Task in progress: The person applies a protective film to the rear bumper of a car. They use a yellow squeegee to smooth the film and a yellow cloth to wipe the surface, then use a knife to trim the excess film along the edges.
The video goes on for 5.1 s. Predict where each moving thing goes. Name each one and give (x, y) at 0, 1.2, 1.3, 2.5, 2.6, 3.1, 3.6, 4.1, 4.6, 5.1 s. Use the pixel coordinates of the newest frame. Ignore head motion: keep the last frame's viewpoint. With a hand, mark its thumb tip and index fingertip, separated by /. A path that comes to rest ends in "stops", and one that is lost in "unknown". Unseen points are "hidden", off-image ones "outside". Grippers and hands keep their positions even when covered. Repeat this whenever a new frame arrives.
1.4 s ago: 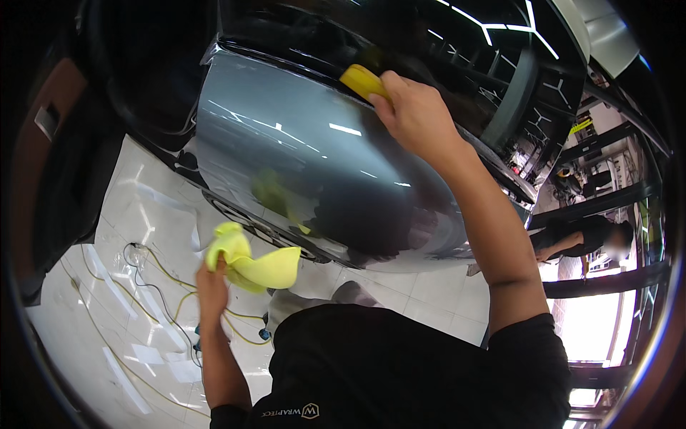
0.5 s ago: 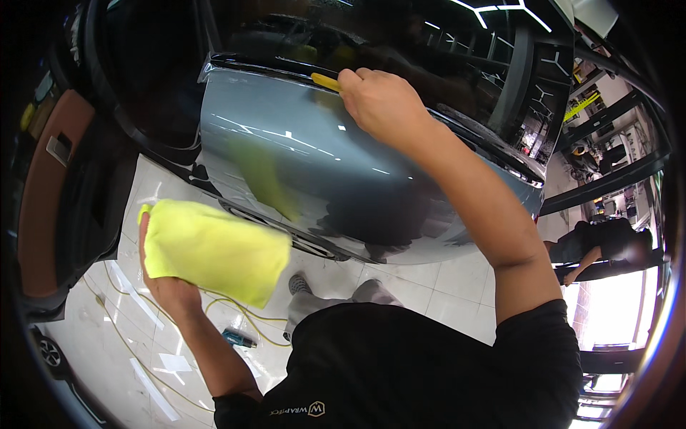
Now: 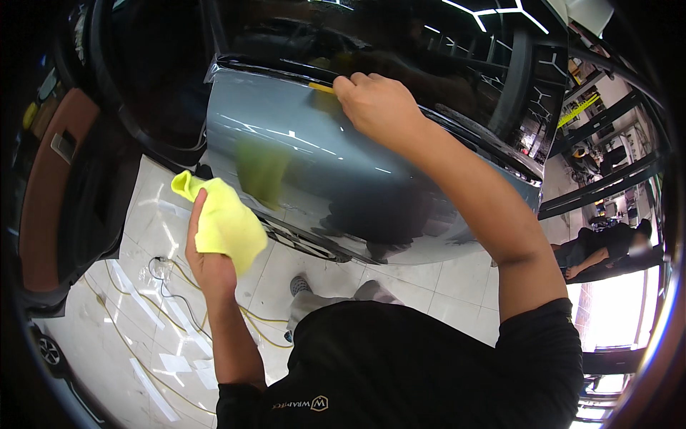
yellow squeegee: (324, 88) (339, 92) (350, 84) (425, 244) (417, 220) (351, 197) (365, 203) (447, 242) (375, 232) (320, 204)
yellow microfiber cloth: (225, 223) (122, 251) (54, 269) hidden hidden (168, 310) hidden outside hidden hidden
left hand: (211, 218)/(205, 192) (70, 307)/(62, 253) (70, 375)/(48, 331) (216, 320)/(212, 319) (211, 308)/(207, 308) (161, 295)/(159, 296) unknown
right hand: (341, 102)/(353, 94) (360, 105)/(364, 97) (365, 99)/(373, 93) (430, 250)/(423, 237) (421, 229)/(412, 214) (355, 207)/(355, 194) (362, 213)/(368, 198) (447, 245)/(445, 230) (381, 240)/(374, 222) (343, 163)/(341, 159)

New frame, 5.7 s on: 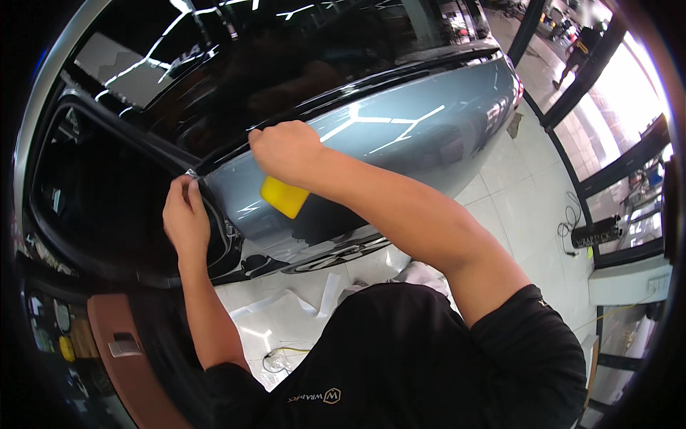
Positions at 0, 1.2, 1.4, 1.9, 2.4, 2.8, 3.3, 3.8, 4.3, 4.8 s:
yellow squeegee: (284, 195) (429, 287) (426, 232) (328, 91) (301, 113) (316, 98) (266, 126) (260, 143) (395, 85) (430, 53)
left hand: (196, 182)/(194, 178) (308, 131)/(310, 123) (304, 137)/(305, 129) (309, 144)/(310, 129) (315, 139)/(313, 127) (290, 154)/(285, 147) (277, 161)/(271, 153) (275, 168)/(269, 158) (269, 171)/(265, 165) (387, 113)/(384, 101)
right hand: (267, 158)/(265, 144) (417, 258)/(413, 249) (448, 211)/(429, 200) (340, 92)/(337, 76) (310, 113)/(304, 96) (315, 101)/(312, 85) (274, 127)/(268, 112) (281, 140)/(274, 129) (427, 73)/(406, 67) (448, 53)/(437, 36)

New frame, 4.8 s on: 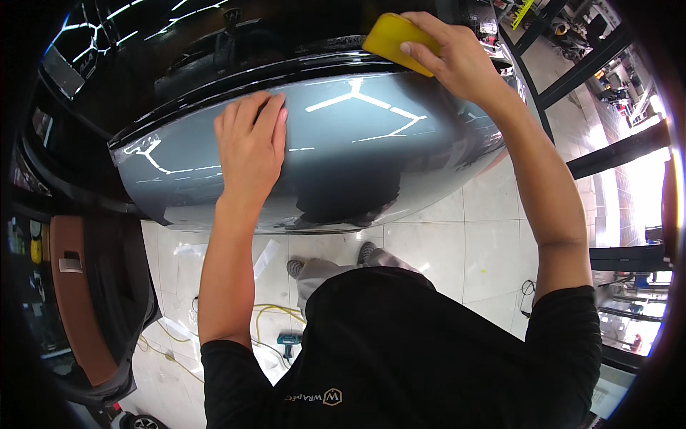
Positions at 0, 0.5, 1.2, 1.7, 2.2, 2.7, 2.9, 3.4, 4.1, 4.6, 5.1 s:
yellow squeegee: (401, 43) (394, 39) (386, 375) (414, 359) (414, 359) (414, 359) (396, 358) (383, 57) (308, 77) (326, 74) (332, 62)
left hand: (284, 114)/(284, 97) (312, 99)/(321, 82) (300, 104)/(305, 94) (315, 87)/(314, 81) (333, 94)/(334, 79) (324, 103)/(331, 85) (319, 102)/(327, 84) (321, 101)/(329, 83) (321, 106)/(328, 88) (264, 99)/(267, 83) (257, 100)/(256, 85)
right hand: (408, 46)/(402, 18) (409, 43)/(409, 17) (489, 386)/(509, 408) (412, 122)/(406, 91) (359, 89)/(350, 78) (382, 116)/(376, 91) (498, 335)/(485, 318) (402, 58)/(401, 37) (333, 70)/(330, 52) (337, 70)/(339, 54) (331, 64)/(336, 48)

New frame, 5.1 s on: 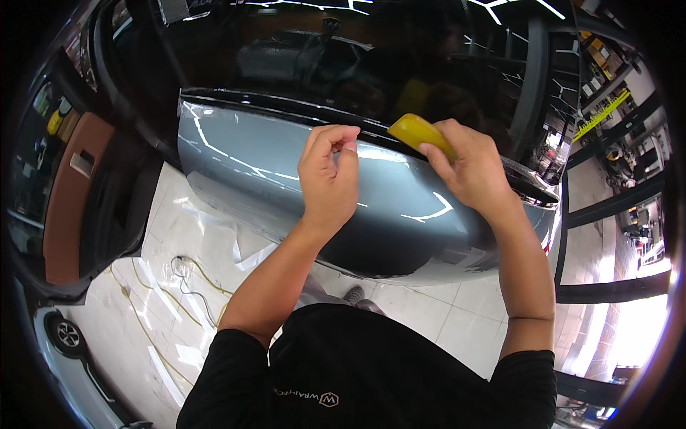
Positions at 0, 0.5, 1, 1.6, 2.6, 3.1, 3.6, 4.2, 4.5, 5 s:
yellow squeegee: (420, 136) (373, 182) (269, 318) (388, 395) (468, 187) (505, 205) (568, 213) (502, 181) (558, 206) (555, 204)
yellow microfiber cloth: hidden hidden outside (482, 199) (394, 317) (404, 313) (479, 290) (421, 285) (486, 426) (526, 381)
right hand: (426, 149)/(436, 137) (388, 192)/(392, 167) (377, 364)/(416, 303) (527, 346)/(528, 327) (494, 201)/(503, 198) (523, 208)/(531, 210) (579, 212)/(576, 204) (535, 210)/(537, 200) (569, 207)/(574, 208) (568, 211)/(572, 212)

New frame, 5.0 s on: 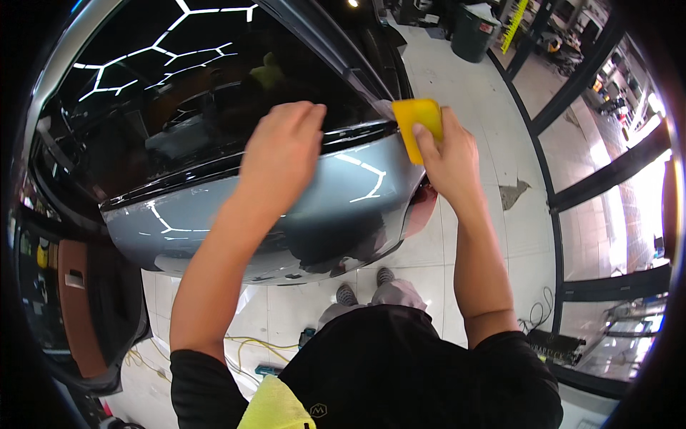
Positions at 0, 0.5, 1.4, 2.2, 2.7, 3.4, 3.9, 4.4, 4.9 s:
yellow squeegee: (418, 129) (440, 159) (445, 149) (451, 136) (412, 177) (396, 185) (406, 174) (375, 113) (351, 119)
left hand: (316, 134)/(318, 111) (345, 162)/(347, 149) (389, 172)/(390, 150) (376, 166)/(371, 147) (374, 160)/(370, 147) (331, 157)/(338, 159) (329, 155)/(334, 156) (342, 152)/(350, 155) (348, 151)/(359, 153)
right hand: (419, 129)/(432, 126) (452, 150)/(447, 138) (421, 130)/(416, 127) (425, 114)/(420, 117) (393, 146)/(386, 136) (385, 149)/(377, 142) (389, 140)/(386, 133) (385, 100)/(367, 81) (357, 111)/(342, 90)

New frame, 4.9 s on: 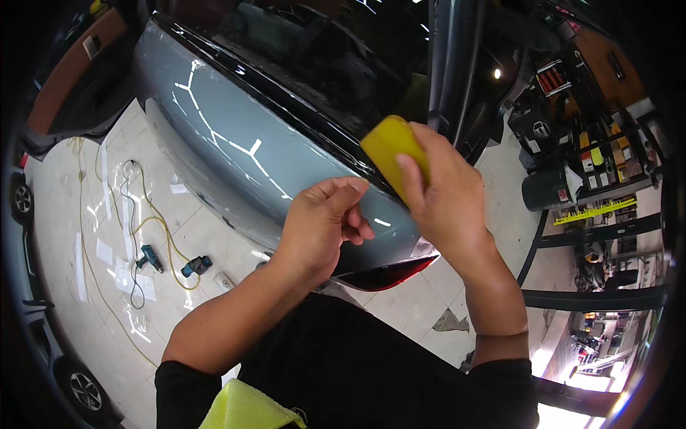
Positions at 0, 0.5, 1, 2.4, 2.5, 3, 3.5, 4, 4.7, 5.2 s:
yellow squeegee: (396, 156) (399, 159) (398, 162) (358, 140) (455, 151) (401, 186) (431, 228) (406, 203) (321, 123) (315, 119)
yellow microfiber cloth: (247, 409) (247, 409) (247, 409) (177, 139) (203, 123) (389, 213) (358, 310) (238, 175) (234, 154) (230, 155)
left hand: (361, 180)/(368, 192) (359, 183)/(365, 190) (359, 182)/(368, 191) (136, 140)/(157, 124) (231, 136)/(231, 102) (434, 323)/(442, 312) (333, 316)/(342, 319) (248, 199)/(239, 160) (245, 149)/(244, 116) (217, 142)/(216, 118)
right hand: (406, 157)/(415, 125) (408, 159)/(418, 126) (408, 160)/(416, 128) (367, 141)/(383, 116) (475, 146)/(497, 126) (438, 205)/(421, 186) (456, 244)/(438, 228) (413, 218)/(417, 191) (326, 133)/(342, 108) (316, 128)/(333, 103)

